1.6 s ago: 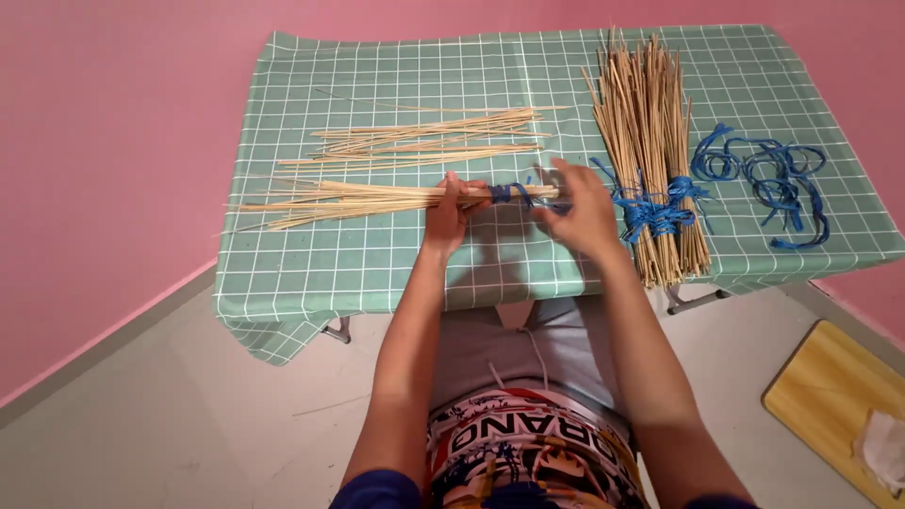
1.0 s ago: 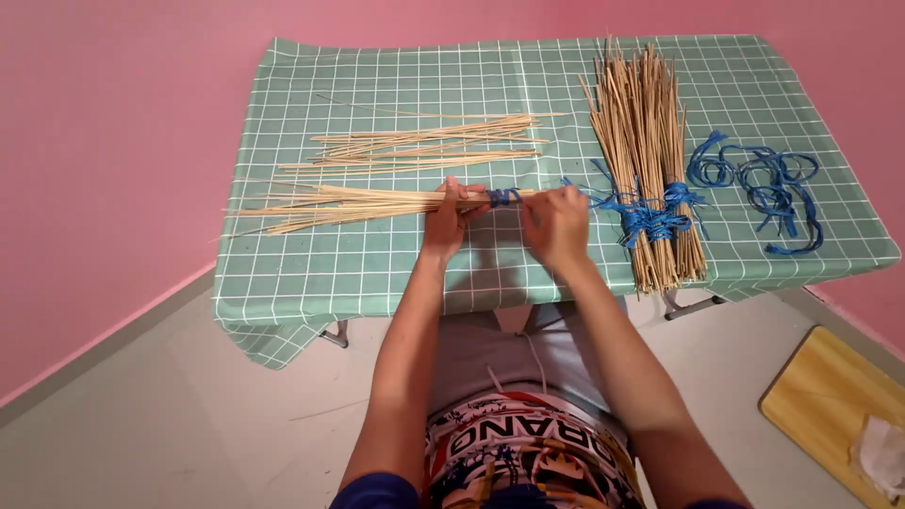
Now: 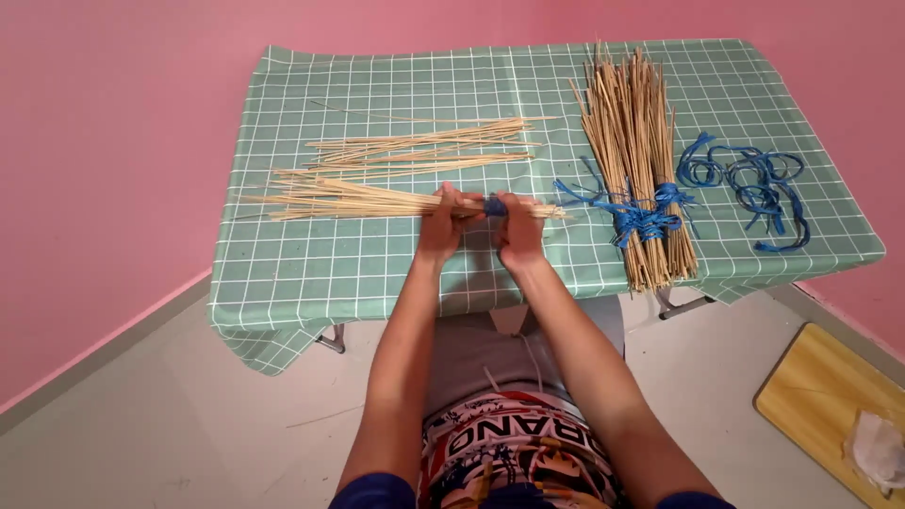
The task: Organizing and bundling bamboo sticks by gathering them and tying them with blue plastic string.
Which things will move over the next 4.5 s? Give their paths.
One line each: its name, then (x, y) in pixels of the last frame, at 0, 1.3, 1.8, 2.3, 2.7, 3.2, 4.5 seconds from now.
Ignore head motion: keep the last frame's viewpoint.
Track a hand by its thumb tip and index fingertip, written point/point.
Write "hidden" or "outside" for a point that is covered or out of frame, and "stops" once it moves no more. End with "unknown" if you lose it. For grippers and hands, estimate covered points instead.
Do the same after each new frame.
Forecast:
bundle of bamboo sticks: (403, 204) (406, 214) (410, 245) (433, 206) (420, 190) (422, 184) (425, 202)
blue plastic string: (495, 206) (514, 208) (528, 214) (541, 204) (534, 202) (530, 206) (499, 200)
left hand: (441, 182)/(458, 204) (520, 232)/(511, 181) (520, 222)/(523, 202) (518, 209)/(517, 211) (498, 211)/(497, 201) (517, 215)/(512, 183) (496, 184)/(499, 185)
right hand: (507, 187)/(511, 204) (519, 186)/(521, 208) (538, 185)/(531, 207) (562, 175)/(560, 205) (556, 172)/(549, 211) (554, 186)/(543, 214) (550, 202)/(548, 199)

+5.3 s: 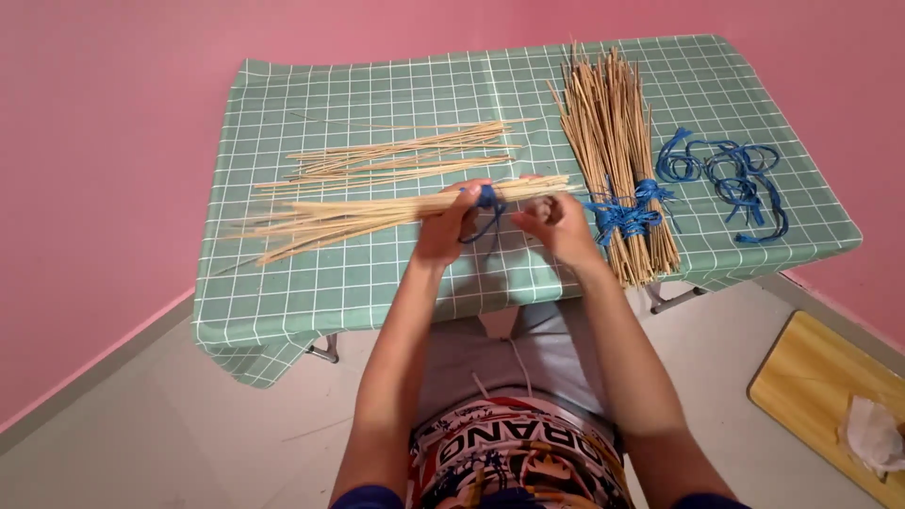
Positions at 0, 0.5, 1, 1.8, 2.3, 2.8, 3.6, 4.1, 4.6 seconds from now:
bundle of bamboo sticks: (410, 209) (398, 203) (402, 196) (422, 172) (418, 175) (435, 154) (428, 169) (419, 201) (409, 196)
blue plastic string: (486, 201) (495, 199) (502, 202) (514, 188) (509, 192) (527, 184) (520, 191) (509, 199) (499, 194)
left hand: (475, 187)/(484, 181) (500, 189)/(497, 191) (502, 191)/(491, 206) (488, 201)/(472, 216) (491, 232)/(485, 225) (465, 245)/(454, 230) (478, 206)/(482, 190) (517, 202)/(508, 163) (492, 187)/(496, 181)
right hand: (510, 215)/(519, 199) (499, 214)/(504, 197) (494, 213)/(505, 189) (521, 196)/(532, 181) (518, 199)/(529, 186) (534, 191)/(548, 180) (530, 194)/(543, 185) (520, 208)/(531, 192) (497, 214)/(497, 210)

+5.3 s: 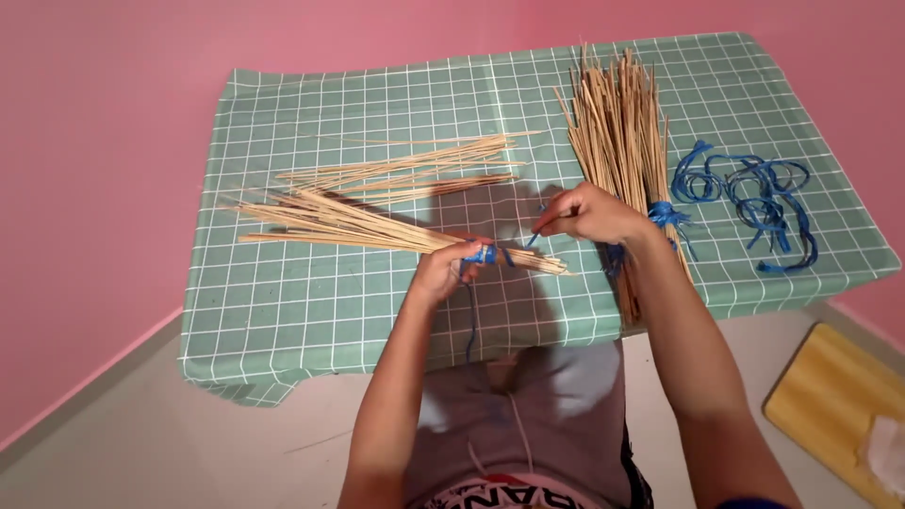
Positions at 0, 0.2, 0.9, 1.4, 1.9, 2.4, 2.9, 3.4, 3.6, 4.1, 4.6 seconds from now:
bundle of bamboo sticks: (403, 236) (398, 232) (412, 232) (411, 231) (400, 247) (391, 239) (395, 223) (403, 211) stops
blue plastic string: (485, 256) (491, 254) (489, 225) (500, 265) (498, 265) (500, 262) (505, 256) (507, 253) (497, 259) (489, 268) (495, 271)
left hand: (476, 244)/(487, 242) (475, 243)/(484, 238) (470, 215)/(481, 212) (486, 251)/(497, 249) (501, 260)/(493, 255) (450, 246)/(454, 233) (498, 279)/(492, 270) (493, 268)/(495, 269) (488, 265)/(489, 262) (484, 261)/(483, 247) (477, 281)/(473, 276)
right hand: (544, 234)/(535, 224) (535, 219)/(529, 215) (509, 259)/(511, 247) (531, 250)/(526, 247) (514, 247)/(514, 247) (523, 250)/(523, 243) (522, 242)/(519, 239) (529, 243)/(527, 233) (518, 245)/(516, 241) (509, 255)/(500, 252) (517, 258)/(508, 259)

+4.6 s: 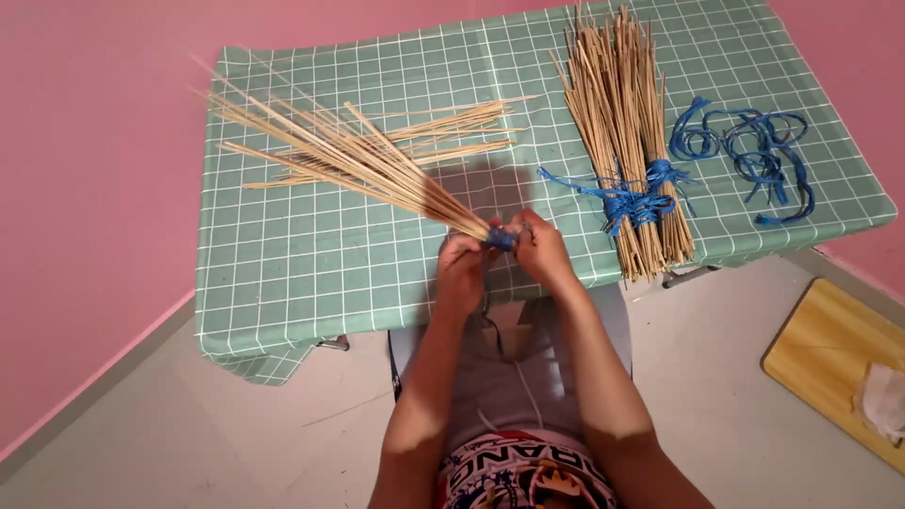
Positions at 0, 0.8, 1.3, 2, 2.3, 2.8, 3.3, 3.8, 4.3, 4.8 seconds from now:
bundle of bamboo sticks: (400, 185) (388, 218) (387, 228) (397, 198) (387, 204) (384, 219) (395, 195) (409, 196) (402, 209) (403, 204)
left hand: (483, 251)/(480, 246) (494, 238)/(479, 224) (501, 243)/(493, 231) (505, 250)/(502, 249) (487, 237)/(481, 240) (485, 225)/(471, 225) (486, 243)/(489, 259) (502, 257)/(501, 262) (509, 245)/(507, 224) (496, 256)/(504, 227)
right hand: (520, 227)/(511, 229) (509, 234)/(504, 236) (519, 242)/(513, 231) (528, 232)/(518, 226) (516, 233)/(509, 229) (509, 238)/(504, 234) (526, 232)/(517, 227) (535, 228)/(529, 223) (522, 227)/(519, 222) (524, 225)/(521, 221)

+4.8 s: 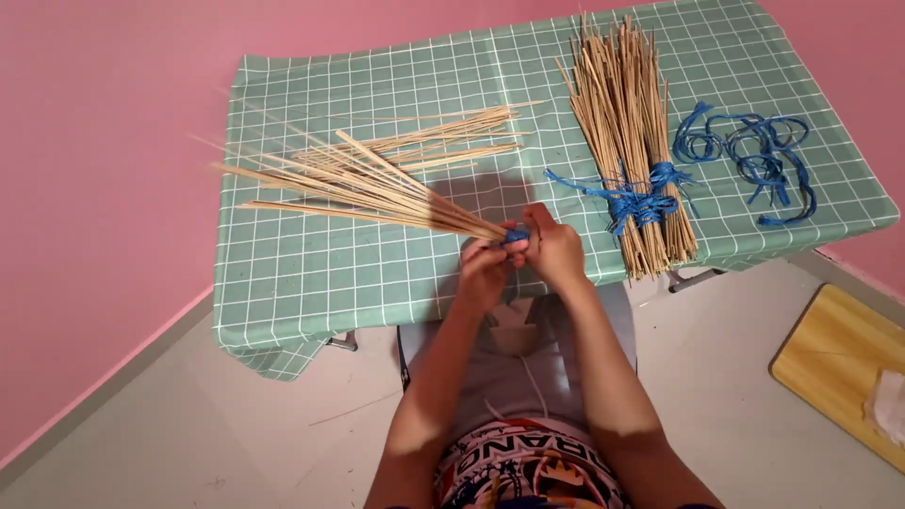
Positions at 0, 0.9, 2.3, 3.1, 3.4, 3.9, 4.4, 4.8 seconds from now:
bundle of bamboo sticks: (410, 202) (390, 229) (391, 222) (377, 228) (379, 231) (390, 223) stops
blue plastic string: (515, 236) (504, 247) (505, 245) (492, 249) stops
left hand: (502, 253)/(509, 225) (500, 241)/(491, 242) (498, 255)/(488, 238) (498, 233)/(491, 239) (490, 227)/(480, 235) (502, 230)/(489, 214) (503, 233)/(497, 222) (497, 230)/(489, 226)
right hand: (529, 222)/(526, 218) (514, 234)/(510, 233) (519, 228)/(516, 221) (509, 231)/(507, 230) (511, 232)/(517, 224) (514, 221)/(547, 215) (504, 230)/(508, 225) (506, 234)/(500, 227)

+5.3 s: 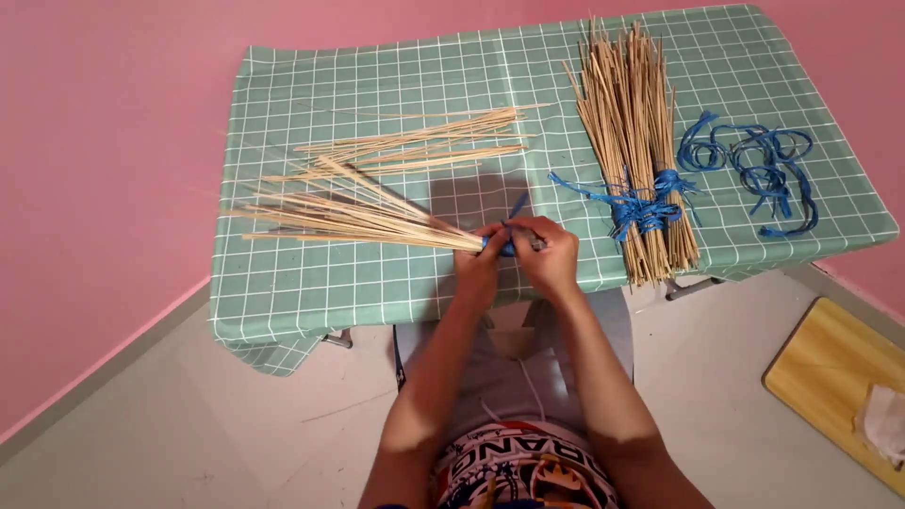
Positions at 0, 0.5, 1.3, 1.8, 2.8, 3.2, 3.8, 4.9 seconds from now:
bundle of bamboo sticks: (389, 223) (392, 225) (383, 217) (385, 216) (381, 219) (384, 220) (380, 213) (511, 144)
blue plastic string: (499, 245) (502, 247) (499, 246) (498, 245) (497, 243) (495, 236) (488, 232) (575, 241)
left hand: (507, 231)/(503, 226) (509, 239)/(504, 233) (501, 224)/(497, 229) (493, 219)/(492, 225) (499, 223)/(495, 226) (492, 212)/(486, 216) (477, 203)/(471, 210) (508, 230)/(513, 198)
right hand: (513, 231)/(507, 225) (515, 227)/(506, 222) (514, 235)/(516, 222) (505, 242)/(505, 230) (510, 234)/(507, 221) (523, 228)/(519, 223) (517, 227)/(524, 238) (575, 253)/(586, 213)

